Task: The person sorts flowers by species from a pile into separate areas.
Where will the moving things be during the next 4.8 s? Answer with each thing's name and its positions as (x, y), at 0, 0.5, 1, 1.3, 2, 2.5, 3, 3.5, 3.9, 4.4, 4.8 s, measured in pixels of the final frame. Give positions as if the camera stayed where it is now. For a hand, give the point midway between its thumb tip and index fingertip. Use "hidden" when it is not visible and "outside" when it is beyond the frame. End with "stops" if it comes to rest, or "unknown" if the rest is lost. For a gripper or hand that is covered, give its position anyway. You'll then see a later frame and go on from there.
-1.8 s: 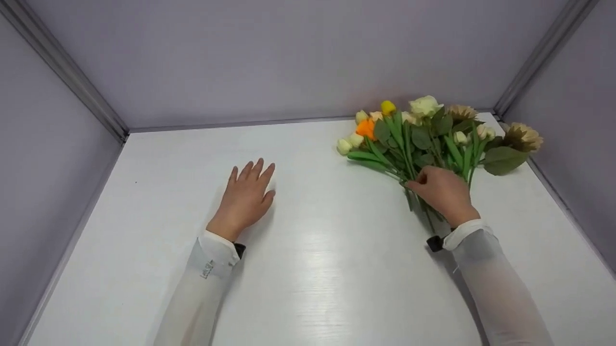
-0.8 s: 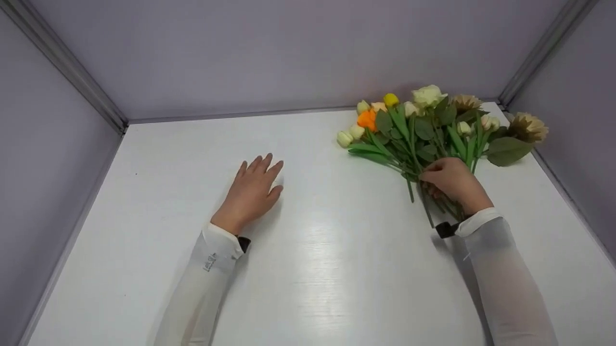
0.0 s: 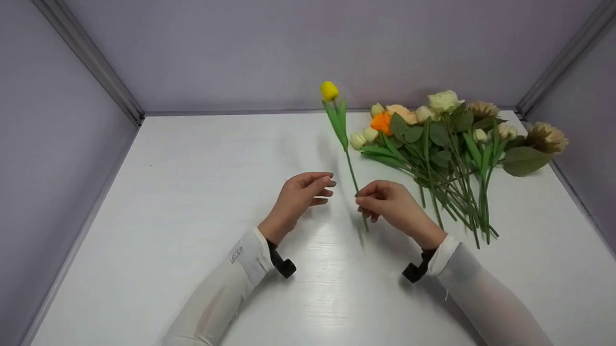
bright yellow tulip: (347, 155) (327, 171) (328, 171) (303, 168) (169, 176) (174, 169) stops
pale pink tulip: (428, 170) (428, 170) (428, 170) (428, 170) (428, 170) (428, 170) (428, 170) (427, 169) (427, 169) (422, 156) (352, 169)
left hand: (331, 177) (330, 179) (330, 180) (305, 174) (175, 177) (189, 156) (308, 159) (335, 184) (336, 185) (336, 184) (338, 180)
right hand: (359, 198) (344, 213) (338, 216) (343, 199) (369, 174) (380, 170) (434, 170) (432, 187) (433, 183) (421, 169) (361, 190)

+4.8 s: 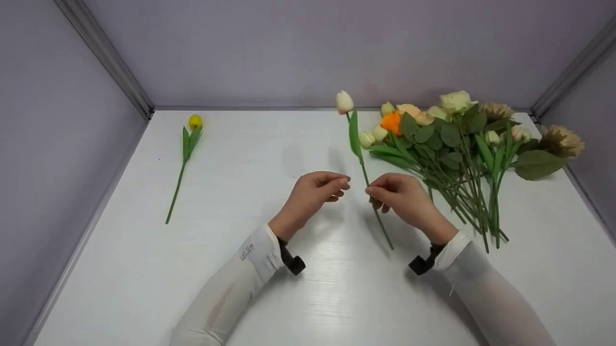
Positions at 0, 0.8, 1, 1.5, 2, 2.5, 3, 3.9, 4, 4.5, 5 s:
pale pink tulip: (364, 169) (344, 180) (342, 178) (247, 153) (200, 158) (191, 154) (190, 161) stops
cream white tulip: (494, 183) (494, 183) (494, 183) (494, 183) (494, 183) (494, 183) (494, 183) (494, 183) (494, 183) (494, 183) (513, 179)
left hand: (347, 179) (346, 182) (342, 178) (252, 151) (200, 158) (188, 156) (212, 141) (358, 190) (357, 191) stops
right hand: (369, 190) (354, 204) (354, 203) (365, 190) (365, 190) (365, 190) (370, 186) (487, 169) (485, 175) (496, 190) (495, 200)

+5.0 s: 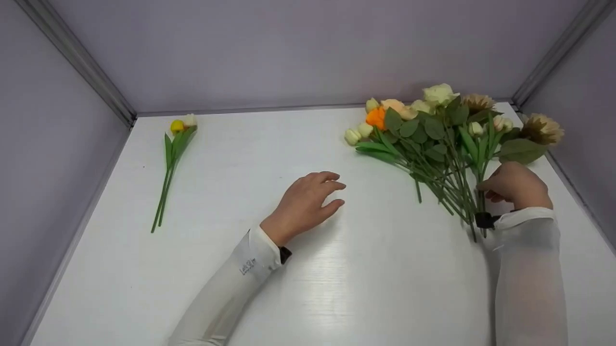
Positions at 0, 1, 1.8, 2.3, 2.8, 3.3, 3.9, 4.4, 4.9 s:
cream white tulip: (480, 174) (435, 132) (368, 159) (365, 162) (265, 150) (189, 165) stops
left hand: (344, 193) (350, 194) (356, 208) (351, 206) (255, 186) (187, 192) (182, 195) (237, 179) (344, 187)
right hand: (480, 190) (431, 142) (367, 173) (365, 173) (370, 166) (369, 168) (369, 169) (385, 165) (465, 150)

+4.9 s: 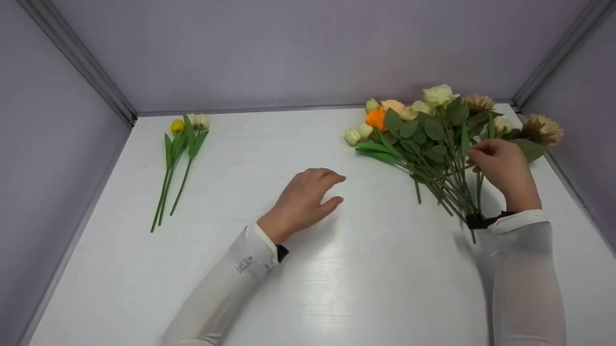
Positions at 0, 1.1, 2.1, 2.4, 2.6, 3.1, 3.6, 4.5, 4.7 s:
pale yellow tulip: (474, 167) (477, 161) (405, 140) (399, 145) (397, 146) (392, 150) (259, 136) (149, 174) (151, 173)
left hand: (343, 187) (384, 208) (373, 193) (373, 196) (372, 198) (367, 200) (243, 181) (143, 205) (146, 203)
right hand: (465, 151) (471, 156) (399, 154) (392, 157) (391, 158) (387, 159) stops

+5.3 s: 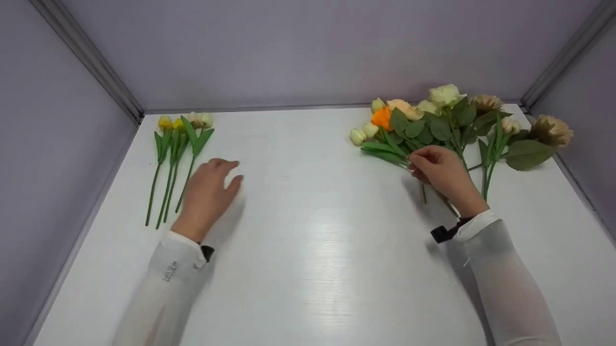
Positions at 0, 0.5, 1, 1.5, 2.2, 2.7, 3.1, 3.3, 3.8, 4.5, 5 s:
white rose with leafy stem: (461, 156) (461, 156) (461, 159) (464, 152) (456, 131) (369, 139) (353, 147) (352, 150) (317, 143) (275, 160) (272, 160)
left hand: (242, 170) (366, 187) (392, 199) (388, 200) (385, 192) (362, 158) (358, 160) (358, 161) (321, 150) (278, 162) (273, 163)
right hand: (411, 157) (469, 158) (464, 170) (467, 165) (458, 143) (382, 168) (365, 179) (363, 181) (371, 171) stops

